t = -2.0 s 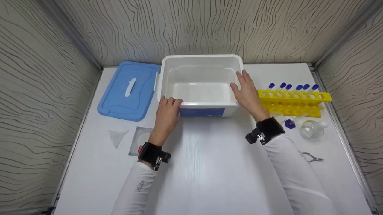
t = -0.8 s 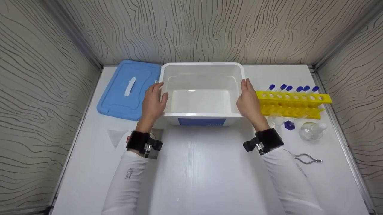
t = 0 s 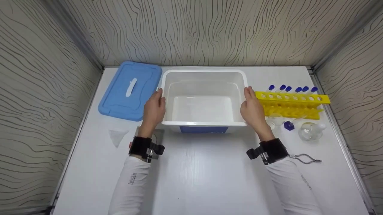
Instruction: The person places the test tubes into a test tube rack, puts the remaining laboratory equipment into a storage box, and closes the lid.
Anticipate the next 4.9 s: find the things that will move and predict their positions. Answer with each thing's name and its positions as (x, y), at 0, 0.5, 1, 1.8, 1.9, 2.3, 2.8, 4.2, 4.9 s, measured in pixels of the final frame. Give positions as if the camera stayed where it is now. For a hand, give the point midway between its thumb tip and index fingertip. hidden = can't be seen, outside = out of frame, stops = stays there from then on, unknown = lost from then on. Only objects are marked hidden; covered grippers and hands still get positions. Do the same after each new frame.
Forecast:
square wire gauze with white center: (147, 143) (147, 143) (147, 143) (147, 143) (147, 143) (147, 143) (147, 143) (145, 134) (132, 105)
left hand: (167, 98) (167, 101) (168, 103) (153, 120) (153, 123) (153, 132) (152, 136) (144, 123) (130, 97)

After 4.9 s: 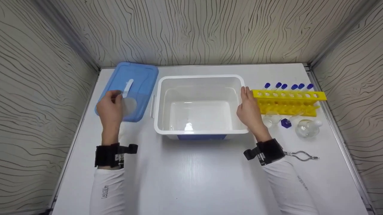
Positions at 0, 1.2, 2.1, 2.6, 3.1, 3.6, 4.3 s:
square wire gauze with white center: (127, 106) (173, 83) (183, 98) (184, 108) (185, 109) (187, 116) (187, 116)
left hand: (125, 98) (177, 76) (194, 97) (194, 106) (196, 109) (193, 102) (167, 93)

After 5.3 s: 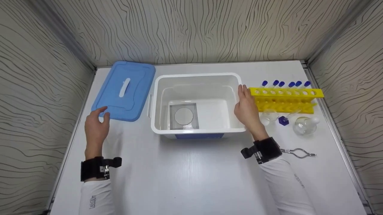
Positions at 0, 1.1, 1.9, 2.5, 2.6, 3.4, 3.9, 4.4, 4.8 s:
translucent plastic funnel: (111, 139) (112, 139) (112, 134) (117, 108) (122, 102) (168, 85) (177, 93) (179, 105) (179, 110)
left hand: (112, 115) (119, 138) (121, 134) (127, 110) (131, 104) (178, 89) (184, 99) (183, 109) (180, 113)

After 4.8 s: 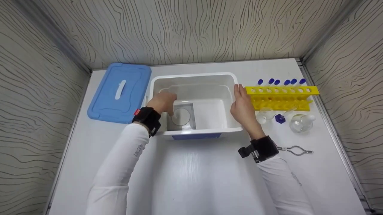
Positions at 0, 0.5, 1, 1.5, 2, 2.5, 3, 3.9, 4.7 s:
left hand: (177, 114) (174, 114) (176, 108) (167, 95) (160, 99) (156, 100) stops
right hand: (240, 98) (240, 98) (240, 98) (240, 98) (240, 98) (240, 98) (242, 96) (270, 111) (266, 116)

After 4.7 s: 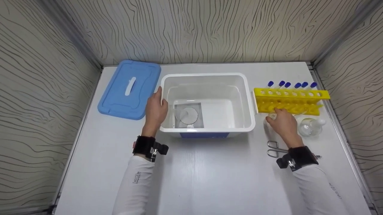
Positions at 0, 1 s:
small clear beaker: (271, 119) (272, 94)
right hand: (275, 118) (280, 94)

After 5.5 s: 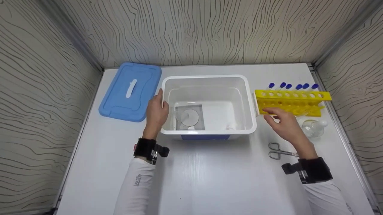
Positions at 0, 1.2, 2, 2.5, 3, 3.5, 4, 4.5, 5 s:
metal crucible tongs: (294, 154) (295, 154) (291, 151) (290, 149) (287, 147) (289, 130) (272, 109) (251, 101) (246, 102)
right hand: (267, 119) (290, 159) (286, 156) (285, 153) (281, 149) (284, 133) (267, 114) (248, 108) (244, 110)

